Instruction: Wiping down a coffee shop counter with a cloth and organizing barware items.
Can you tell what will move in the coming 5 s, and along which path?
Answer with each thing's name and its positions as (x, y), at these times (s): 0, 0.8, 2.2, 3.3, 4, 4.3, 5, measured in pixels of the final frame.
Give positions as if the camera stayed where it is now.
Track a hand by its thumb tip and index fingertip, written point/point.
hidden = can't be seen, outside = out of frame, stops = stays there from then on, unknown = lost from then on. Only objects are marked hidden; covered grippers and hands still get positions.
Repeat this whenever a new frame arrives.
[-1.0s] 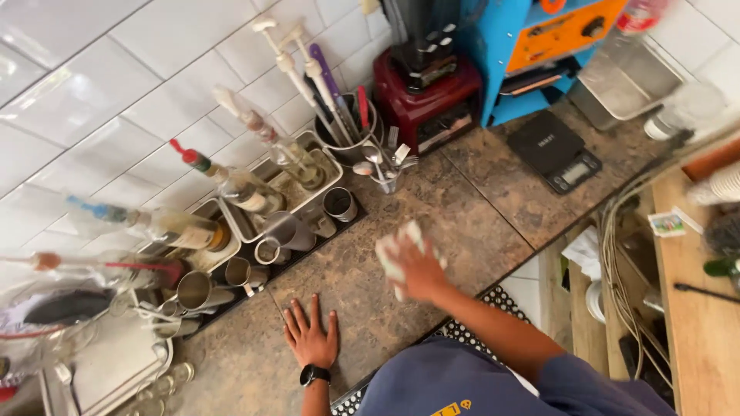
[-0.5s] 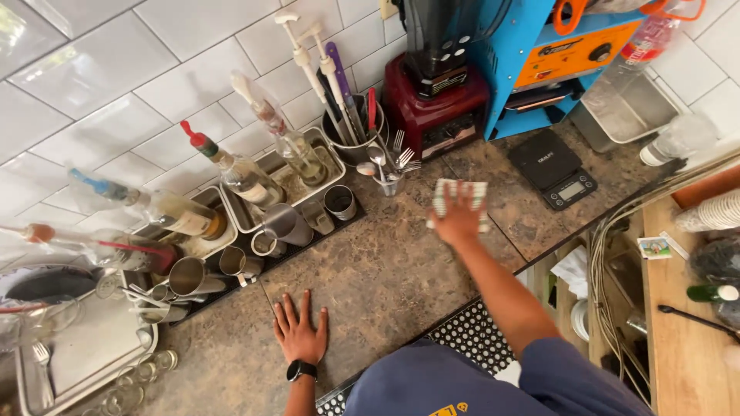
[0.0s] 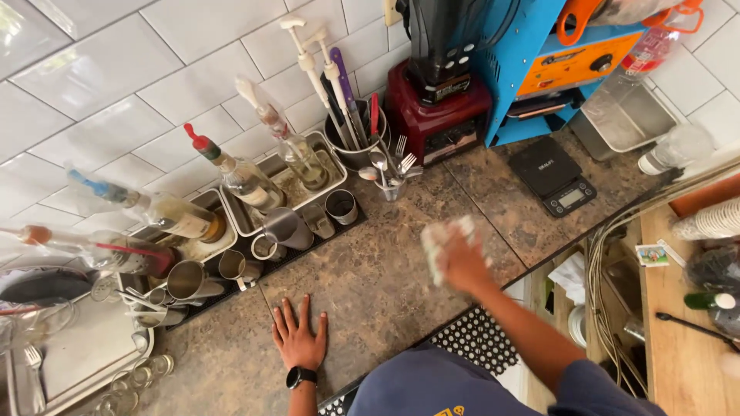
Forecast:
pale green folded cleaning cloth: (452, 247) (451, 235) (481, 234) (380, 326) (325, 359) (395, 288) (401, 288)
left hand: (325, 316)/(305, 296) (326, 315)/(305, 295) (327, 316)/(304, 296) (258, 362)/(229, 347) (256, 358)/(231, 341) (254, 362)/(231, 344) (250, 363)/(227, 344)
right hand: (434, 262)/(433, 237) (441, 235)/(460, 208) (451, 243)/(475, 207) (363, 339)/(366, 298) (302, 379)/(309, 340) (363, 284)/(398, 259) (372, 285)/(406, 261)

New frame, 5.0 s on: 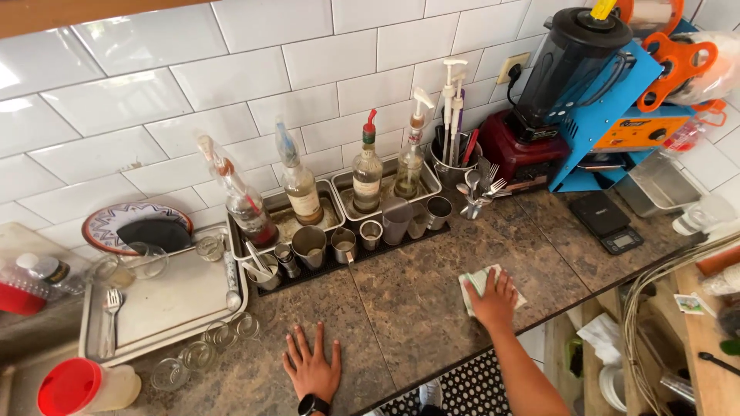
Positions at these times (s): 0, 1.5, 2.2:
right hand: (465, 283)/(493, 268) (466, 287)/(489, 273) (456, 283)/(478, 265)

